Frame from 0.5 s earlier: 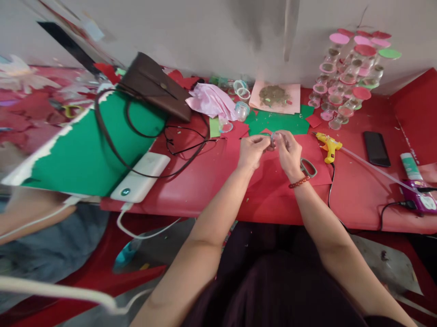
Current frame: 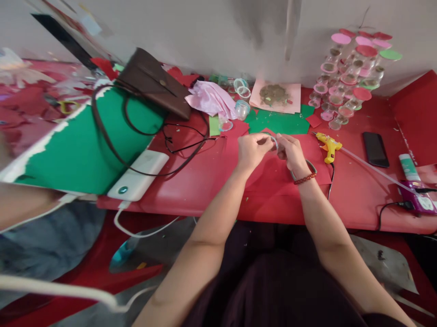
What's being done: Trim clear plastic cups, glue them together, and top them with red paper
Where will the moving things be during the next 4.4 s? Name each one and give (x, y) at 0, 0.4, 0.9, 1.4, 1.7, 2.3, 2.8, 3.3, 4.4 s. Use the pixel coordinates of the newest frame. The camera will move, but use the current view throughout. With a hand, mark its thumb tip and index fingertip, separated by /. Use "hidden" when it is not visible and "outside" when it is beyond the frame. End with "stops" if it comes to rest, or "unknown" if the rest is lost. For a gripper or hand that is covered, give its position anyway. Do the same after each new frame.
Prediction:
small clear plastic cup: (277, 144) (277, 145) (280, 139) (279, 138) (281, 140) (286, 142) (282, 147) (280, 148) (277, 150)
right hand: (274, 128)/(278, 143) (278, 127)/(276, 141) (283, 128)/(277, 135) (281, 132)/(276, 137) (289, 133)/(281, 137) (292, 129)/(287, 133) (283, 133)/(281, 139) (278, 132)/(281, 145) (276, 136)/(277, 144)

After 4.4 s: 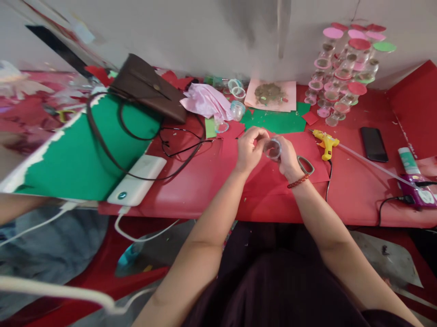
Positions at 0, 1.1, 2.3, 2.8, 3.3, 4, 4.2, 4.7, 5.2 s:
small clear plastic cup: (273, 149) (273, 138) (275, 140) (279, 141) (280, 144) (277, 138) (279, 137) (277, 139) (273, 141)
left hand: (266, 138)/(267, 142) (271, 131)/(270, 141) (274, 138)/(272, 143) (263, 131)/(263, 135) (274, 136)/(274, 140) (271, 135)/(270, 139) (273, 141)/(273, 134) (278, 142)/(276, 138) (273, 143)/(272, 143)
right hand: (271, 135)/(273, 143) (278, 134)/(272, 133) (275, 132)/(271, 132) (288, 119)/(278, 136) (280, 127)/(274, 141) (285, 120)/(274, 132) (290, 119)/(278, 131) (287, 124)/(277, 133) (275, 132)/(270, 139)

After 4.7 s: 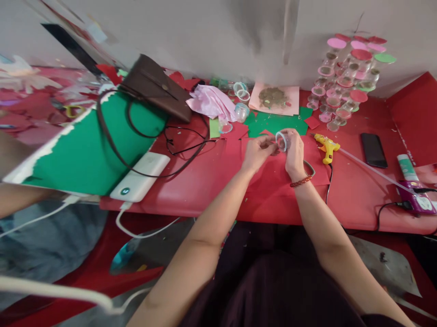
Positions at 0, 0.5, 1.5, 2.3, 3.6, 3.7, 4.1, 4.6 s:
left hand: (281, 144)/(278, 141) (275, 145)/(274, 145) (275, 145)/(279, 140) (279, 150)/(278, 156) (282, 147)/(284, 148) (283, 148)/(285, 149) (281, 150)/(281, 153) (278, 149)/(276, 156)
right hand: (290, 127)/(280, 136) (279, 135)/(273, 142) (289, 128)/(285, 138) (281, 133)/(281, 143) (291, 133)/(287, 139) (291, 133)/(287, 139) (286, 136)/(285, 141) (283, 138)/(283, 144)

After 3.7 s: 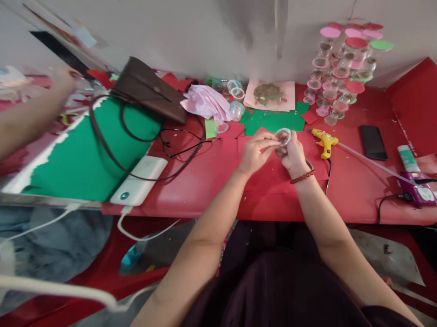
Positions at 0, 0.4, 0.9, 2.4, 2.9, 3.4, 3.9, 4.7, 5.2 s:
small clear plastic cup: (283, 138) (281, 140) (279, 143) (278, 137) (265, 134) (261, 135) (261, 131) (260, 142) (264, 138)
yellow hot glue gun: (326, 142) (326, 142) (326, 142) (326, 142) (326, 142) (326, 142) (331, 138) (332, 119) (325, 125)
left hand: (279, 145)/(282, 146) (277, 147)/(278, 150) (274, 146)/(273, 153) (277, 143)/(275, 128) (276, 140)/(265, 124) (271, 135)/(263, 124) (268, 138)/(262, 119) (254, 117)/(261, 133) (262, 122)/(267, 130)
right hand: (287, 129)/(283, 135) (283, 133)/(281, 137) (279, 135)/(279, 140) (284, 129)/(279, 130) (285, 125)/(281, 132) (332, 147)/(333, 145) (324, 144)/(329, 144) (314, 128)/(324, 128) (314, 130)/(311, 133)

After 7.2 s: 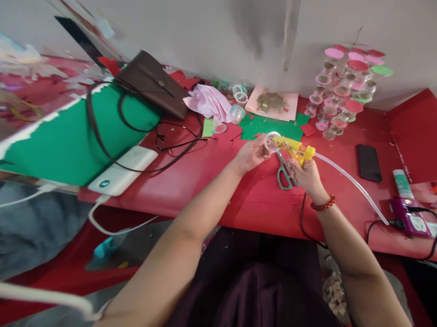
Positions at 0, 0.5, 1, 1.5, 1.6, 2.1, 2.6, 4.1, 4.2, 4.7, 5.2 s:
small clear plastic cup: (272, 143) (273, 143) (272, 144) (273, 143) (272, 143) (272, 143) (268, 139) (262, 133) (261, 133) (261, 133) (265, 135)
left hand: (267, 137)/(269, 136) (267, 136)/(267, 138) (266, 137)/(270, 137) (266, 138)/(269, 136) (266, 138)/(270, 136) (266, 137)/(271, 134) (261, 133)/(268, 132) (254, 123)/(263, 129) (254, 124)/(263, 129) (254, 122)/(263, 129) (256, 123)/(261, 133)
right hand: (287, 154)/(290, 165) (287, 153)/(293, 165) (290, 151)/(295, 166) (290, 151)/(296, 166) (290, 151)/(296, 165) (290, 150)/(297, 166) (289, 149)/(296, 164) (283, 155)/(286, 164) (282, 155)/(286, 164) (280, 158)/(282, 164) (279, 159)/(280, 162)

